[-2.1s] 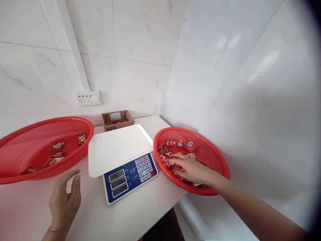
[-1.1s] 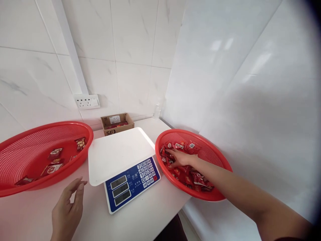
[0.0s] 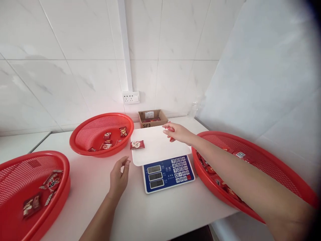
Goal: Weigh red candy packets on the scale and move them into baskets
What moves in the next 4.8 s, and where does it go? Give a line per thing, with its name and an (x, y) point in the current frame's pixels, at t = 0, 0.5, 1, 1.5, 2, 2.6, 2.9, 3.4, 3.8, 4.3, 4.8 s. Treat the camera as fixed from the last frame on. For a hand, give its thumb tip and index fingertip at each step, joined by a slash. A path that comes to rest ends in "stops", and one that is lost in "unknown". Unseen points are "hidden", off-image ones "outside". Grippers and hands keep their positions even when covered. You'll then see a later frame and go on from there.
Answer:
dark red candy packet with white emblem: (137, 145) (137, 145) (135, 145) (148, 142) stops
small orange-red candy packet: (171, 129) (164, 146) stops
left hand: (128, 162)/(127, 157) (118, 156)/(107, 146) (110, 156)/(97, 148) (112, 156)/(97, 148) (118, 157)/(104, 148) (119, 157)/(103, 148) stops
right hand: (163, 131)/(161, 128) (169, 138)/(163, 129) (141, 157)/(137, 145) (156, 145)/(153, 137) (221, 167)/(212, 155) (225, 179)/(212, 166) (226, 171)/(217, 161) (229, 158)/(232, 155) (228, 162)/(226, 150) (215, 172)/(205, 157) (206, 175)/(196, 161)

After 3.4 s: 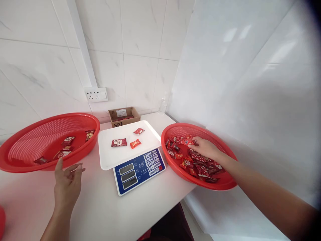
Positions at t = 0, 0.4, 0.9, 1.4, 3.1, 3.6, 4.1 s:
right hand: (189, 145)/(191, 142) (189, 148)/(188, 138) (180, 159)/(173, 148) (174, 163)/(166, 152) (173, 153)/(171, 145) (180, 153)/(175, 150) (169, 154)/(166, 148)

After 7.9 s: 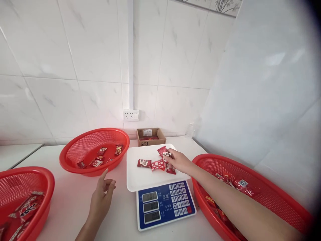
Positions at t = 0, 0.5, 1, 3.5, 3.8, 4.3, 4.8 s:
red candy packet with white label: (164, 153) (157, 156) (155, 153) stops
dark red candy packet: hidden hidden hidden (239, 199) (237, 197) (213, 167) (159, 173)
right hand: (164, 157)/(166, 159) (163, 157)/(162, 150) (163, 160)/(160, 160) (243, 209)/(228, 192) (231, 197)/(234, 199) (213, 170)/(211, 166) (164, 176)/(157, 165)

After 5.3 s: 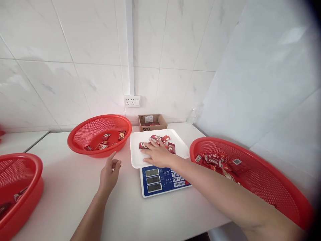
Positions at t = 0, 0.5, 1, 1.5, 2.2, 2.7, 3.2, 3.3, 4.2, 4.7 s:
dark red candy packet with white emblem: (144, 145) (152, 150) stops
red candy packet with gold print: hidden hidden hidden (226, 162) (174, 138) (155, 140) (155, 140) (155, 140) (152, 138) hidden
left hand: (120, 161)/(117, 153) (120, 161)/(116, 152) (122, 160)/(117, 151) (121, 160)/(117, 151) (121, 161)/(117, 152) (121, 161)/(117, 152) (126, 160)/(122, 152) (135, 159)/(132, 150) (180, 154)/(176, 141) (181, 150)/(173, 140)
right hand: (143, 160)/(141, 151) (187, 143)/(182, 139) (238, 191)/(227, 178) (227, 169)/(221, 163) (180, 143)/(176, 142) (183, 223)/(174, 217) (191, 212)/(183, 214) (191, 214)/(183, 214) (194, 219)/(181, 206) (196, 218)/(181, 206)

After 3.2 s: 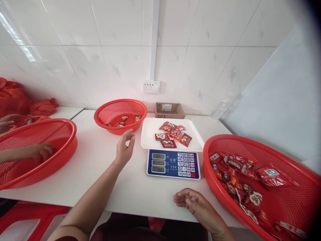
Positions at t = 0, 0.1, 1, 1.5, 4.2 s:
left hand: (134, 137)/(133, 130) (142, 138)/(141, 131) (190, 144)/(189, 131) (193, 141)/(187, 130) unknown
right hand: (188, 197)/(180, 197) (188, 199)/(179, 196) (189, 203)/(180, 190) (191, 203)/(179, 190) (190, 197)/(183, 187)

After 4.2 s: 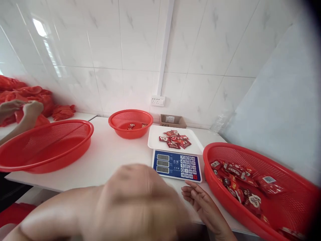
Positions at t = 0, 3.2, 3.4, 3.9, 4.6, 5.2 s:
dark red candy packet with white emblem: (164, 139) (171, 141) (175, 139) (163, 141) (162, 141) (121, 132)
dark red candy packet: (174, 145) (176, 144) (173, 139) (167, 126) (165, 135) (134, 133)

